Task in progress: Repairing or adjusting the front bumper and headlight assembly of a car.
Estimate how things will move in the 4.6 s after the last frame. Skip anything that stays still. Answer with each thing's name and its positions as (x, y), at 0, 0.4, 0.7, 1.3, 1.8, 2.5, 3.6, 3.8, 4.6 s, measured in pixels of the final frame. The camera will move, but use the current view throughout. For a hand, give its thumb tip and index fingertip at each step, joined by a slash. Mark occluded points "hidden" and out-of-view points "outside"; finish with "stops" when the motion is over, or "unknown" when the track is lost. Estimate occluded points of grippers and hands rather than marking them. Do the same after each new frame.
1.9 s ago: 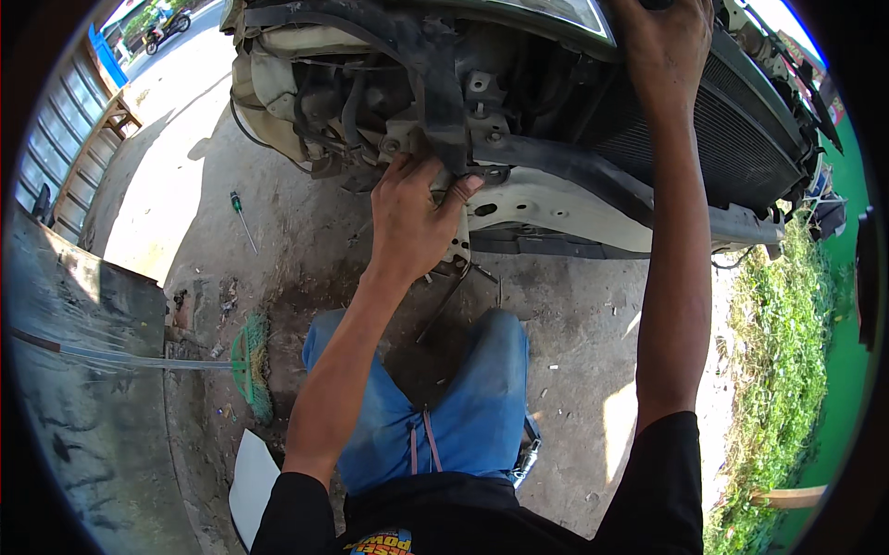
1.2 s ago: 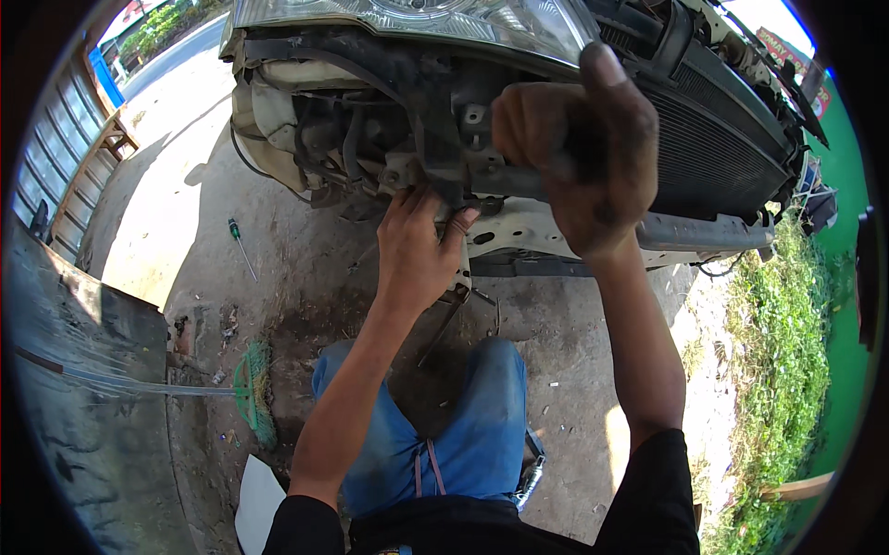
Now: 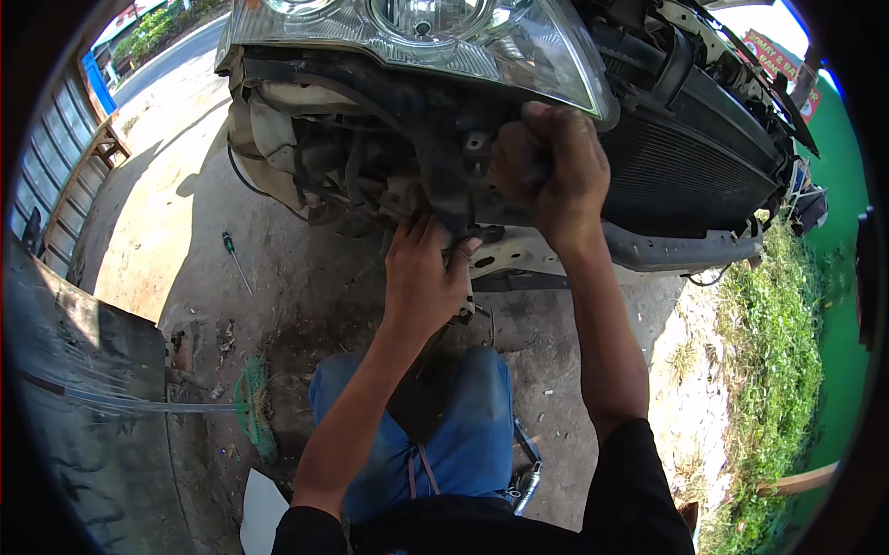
black plastic bumper bracket: (436, 150) (438, 150) (438, 160) (439, 157) (429, 154) (399, 132) (382, 115) (382, 115) (424, 148)
left hand: (476, 237)/(457, 217) (477, 239)/(456, 214) (471, 241)/(443, 219) (474, 232)/(438, 209) (457, 237)/(439, 206) (450, 175)/(421, 182) (437, 160)/(394, 163) (436, 161)/(392, 162) (463, 223)/(435, 204)
right hand: (522, 113)/(495, 128) (485, 131)/(480, 170) (488, 153)/(488, 159) (511, 144)/(501, 152) (527, 290)/(507, 324) (481, 405)/(465, 428) (522, 407)/(501, 423) (526, 405)/(505, 421) (510, 386)/(496, 403)

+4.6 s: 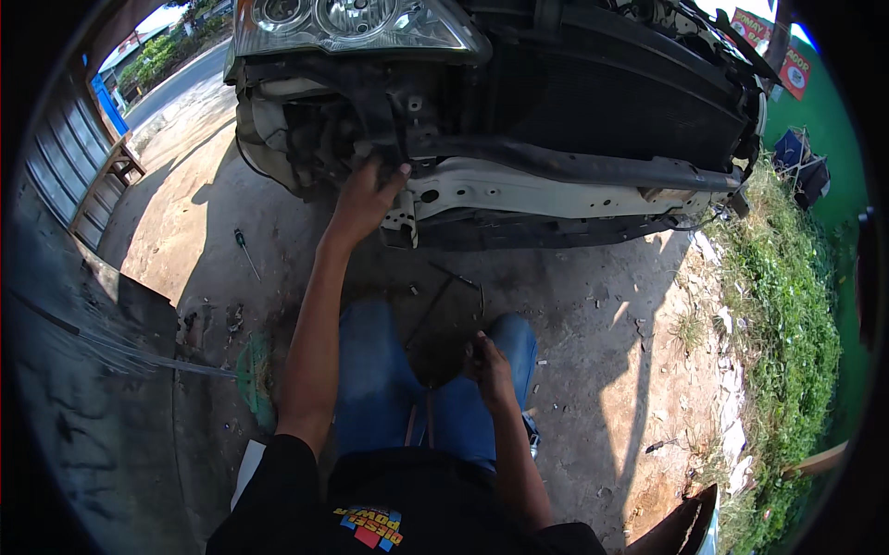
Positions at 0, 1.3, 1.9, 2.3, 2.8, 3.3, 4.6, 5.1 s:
right hand: (483, 333)/(470, 351) (430, 98)/(430, 107) (421, 108)/(441, 126) (450, 198)/(446, 139) (433, 193)/(440, 140) (432, 185)/(437, 140) stops

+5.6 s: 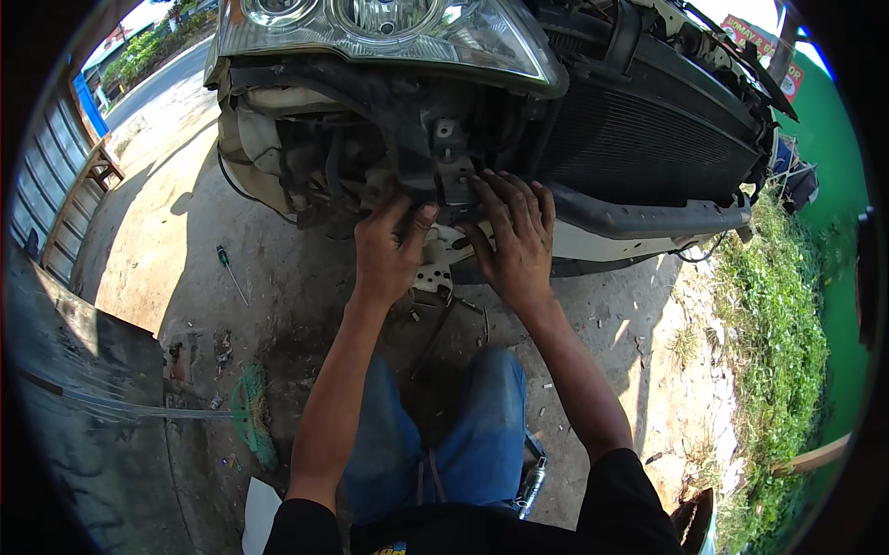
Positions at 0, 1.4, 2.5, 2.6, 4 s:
left hand: (434, 201)/(421, 206) (386, 282)/(408, 260) (364, 315)/(387, 303) (364, 326)/(386, 319) (375, 394)/(374, 380)
right hand: (465, 223)/(479, 177) (504, 201)/(497, 178) (510, 196)/(504, 177) (511, 196)/(507, 176) (515, 207)/(524, 178)

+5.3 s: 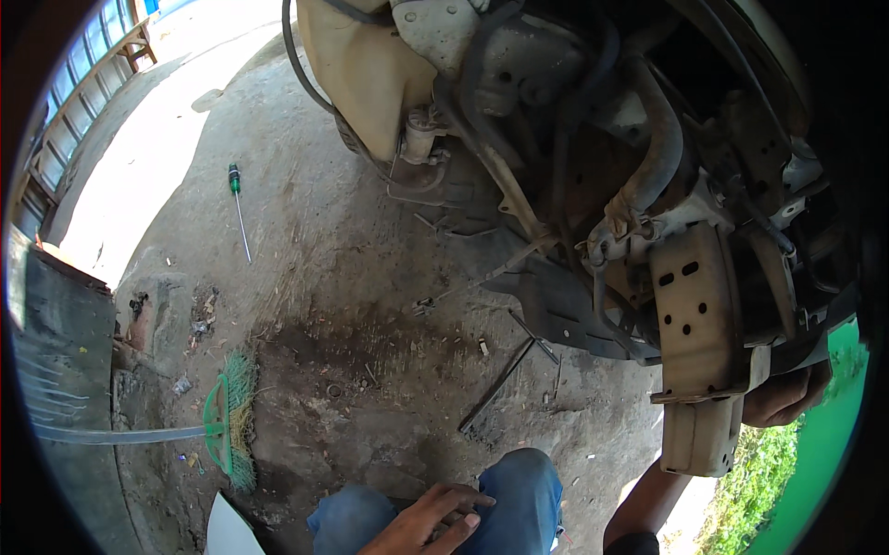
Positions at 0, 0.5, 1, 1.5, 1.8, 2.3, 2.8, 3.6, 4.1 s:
left hand: (472, 518)/(485, 504) (483, 521)/(494, 508) (462, 401)/(456, 398) (385, 380)/(415, 362) (416, 413)/(447, 393) (485, 423)/(486, 418) (490, 431)/(487, 427) (487, 434)/(489, 440) (466, 442)/(475, 432)

